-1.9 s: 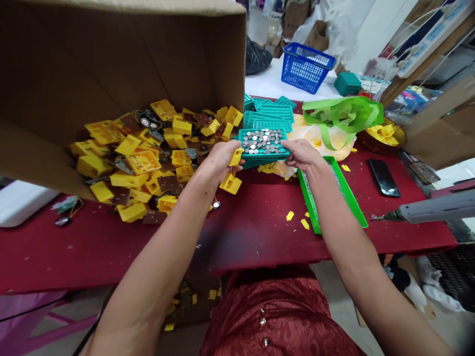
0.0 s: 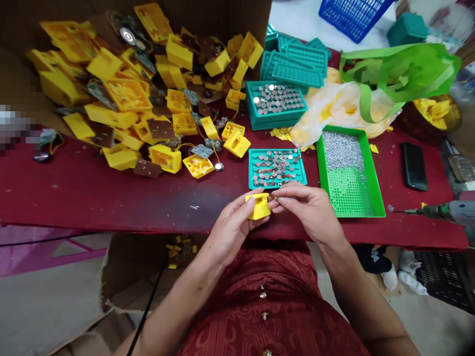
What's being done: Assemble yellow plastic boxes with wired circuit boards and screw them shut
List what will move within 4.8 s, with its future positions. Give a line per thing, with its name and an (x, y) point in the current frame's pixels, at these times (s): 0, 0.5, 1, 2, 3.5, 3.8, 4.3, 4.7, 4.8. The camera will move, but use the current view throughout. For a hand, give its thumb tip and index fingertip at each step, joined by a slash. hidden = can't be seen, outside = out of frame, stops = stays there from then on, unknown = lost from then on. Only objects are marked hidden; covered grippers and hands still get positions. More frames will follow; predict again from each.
yellow plastic box: (258, 206) (260, 206) (254, 201) (257, 211) (261, 219) (259, 205) (264, 202) (266, 207) (266, 210)
left hand: (259, 196)/(266, 191) (257, 197)/(265, 189) (251, 193)/(259, 188) (257, 197)/(265, 203) (257, 202)/(271, 205) (255, 196)/(262, 191) (261, 195)/(268, 186) (263, 199)/(272, 194) (265, 201)/(274, 196)
right hand: (277, 199)/(274, 196) (270, 198)/(275, 196) (285, 180)/(280, 181) (259, 204)/(256, 209) (265, 206)/(259, 210) (269, 199)/(265, 198) (268, 199)/(271, 196) (265, 203)/(273, 199) (264, 204)/(273, 198)

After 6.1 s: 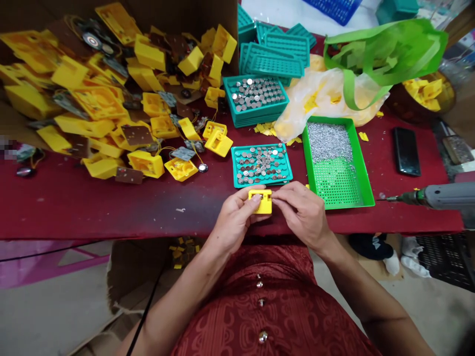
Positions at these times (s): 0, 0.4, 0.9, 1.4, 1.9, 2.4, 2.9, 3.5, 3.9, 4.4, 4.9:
yellow plastic box: (260, 202) (260, 200) (271, 202) (256, 196) (253, 194) (248, 201) (259, 196) (256, 197) (253, 202) (265, 208) (281, 209)
small yellow battery cover: hidden hidden (287, 187) (287, 187) (280, 183) (278, 189) (262, 194) (256, 193) (254, 198) (265, 204) (281, 204)
gray electric screwdriver: (445, 197) (445, 197) (445, 197) (445, 197) (445, 197) (445, 197) (445, 197) (445, 197) (445, 197) (445, 197) (465, 182)
left hand: (266, 195)/(266, 188) (267, 193)/(265, 187) (282, 201)/(281, 192) (265, 191)/(261, 183) (260, 193)/(260, 184) (258, 197)/(253, 181) (268, 201)/(261, 183) (260, 192)/(262, 187) (255, 196)/(258, 190) (272, 214)/(268, 195) (292, 211)/(282, 195)
right hand: (276, 197)/(269, 199) (282, 196)/(275, 195) (282, 197)/(282, 201) (299, 186)/(294, 187) (285, 188)/(280, 195) (280, 182)/(281, 183) (266, 192)/(270, 194) (261, 196)/(264, 199) (260, 198)/(260, 193) (267, 208)/(269, 202) unknown

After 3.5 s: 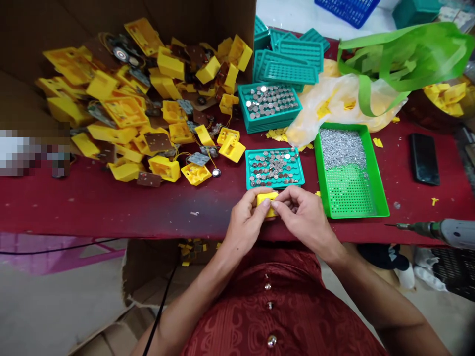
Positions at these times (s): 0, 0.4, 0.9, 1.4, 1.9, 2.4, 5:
yellow plastic box: (268, 204) (265, 209) (276, 214) (293, 216) (300, 218) (299, 216) (312, 224)
small yellow battery cover: (269, 200) (266, 205) (276, 210) (293, 211) (300, 214) (298, 212) (314, 220)
gray electric screwdriver: (454, 231) (454, 231) (454, 231) outside outside outside (468, 258)
left hand: (273, 199)/(274, 194) (268, 203)/(270, 197) (284, 221)/(280, 202) (305, 219)/(293, 201) (313, 222)/(300, 205) (311, 218)/(300, 203) (318, 220)/(318, 213)
right hand: (273, 202)/(276, 206) (273, 205)/(272, 199) (279, 215)/(280, 208) unknown

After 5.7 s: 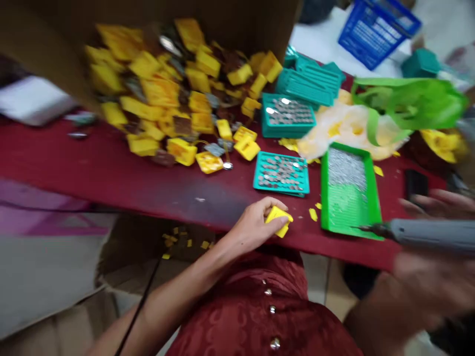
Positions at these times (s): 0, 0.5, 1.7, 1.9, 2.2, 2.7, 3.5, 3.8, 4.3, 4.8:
yellow plastic box with wired circuit board: (247, 148) (247, 148) (231, 236) (225, 230) (230, 225) (237, 231) (221, 197) (219, 198) (232, 199) (247, 206)
left hand: (286, 220)/(283, 212) (176, 235)/(182, 233) (221, 224)/(239, 228) (211, 218)/(232, 224) (212, 212)/(234, 219) (228, 212)/(242, 223) (216, 203)/(216, 194) (202, 189)/(219, 193) (217, 195)/(231, 192) (246, 206)/(250, 189)

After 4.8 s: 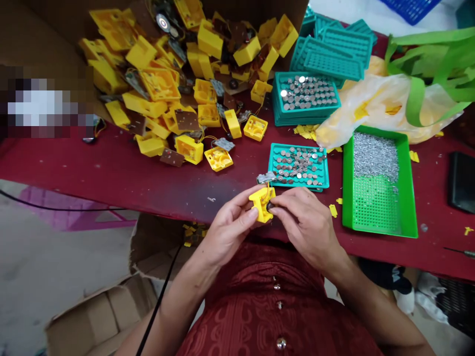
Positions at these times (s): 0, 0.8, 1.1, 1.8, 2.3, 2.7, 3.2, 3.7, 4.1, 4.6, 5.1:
yellow plastic box with wired circuit board: (262, 204) (260, 214) (271, 232) (240, 221) (247, 224) (257, 226) (257, 222) (263, 220) (265, 220) (267, 223) (299, 213)
left hand: (262, 209)/(265, 188) (276, 216)/(271, 202) (289, 241)/(288, 221) (237, 225)/(252, 210) (259, 223)/(260, 203) (259, 241)/(265, 208) (266, 234)/(264, 205) (277, 236)/(276, 209) (275, 225)/(277, 204) (277, 221)/(278, 206) (308, 214)/(303, 202)
right hand: (274, 207)/(269, 206) (295, 203)/(287, 193) (289, 199)/(278, 192) (256, 233)/(246, 233) (262, 248)/(253, 255) (269, 226)/(265, 231) (271, 222)/(268, 228) (277, 223)/(271, 233) (276, 220)/(271, 214) (280, 224)/(270, 221) outside

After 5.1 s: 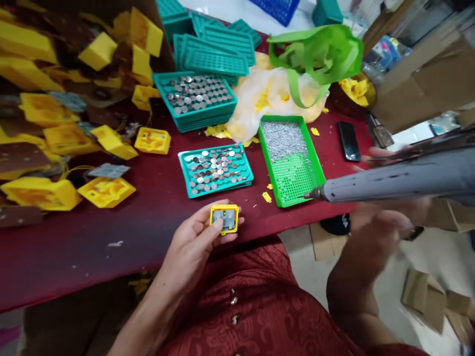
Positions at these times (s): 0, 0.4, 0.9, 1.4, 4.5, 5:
gray electric screwdriver: (405, 178) (408, 154) (374, 156) (367, 157) (384, 177) (384, 177)
yellow plastic box with wired circuit board: (224, 219) (239, 215) (243, 212) (243, 210) (209, 227) (191, 229)
left hand: (229, 217)/(229, 205) (247, 214)/(243, 203) (250, 208)/(247, 199) (249, 207)/(246, 198) (210, 222)/(208, 205) (193, 223)/(204, 208)
right hand: (397, 207)/(371, 143) (343, 163)/(351, 143) (313, 166)/(323, 155) (310, 167)/(321, 155) (268, 192)/(263, 188) (245, 174)/(240, 176)

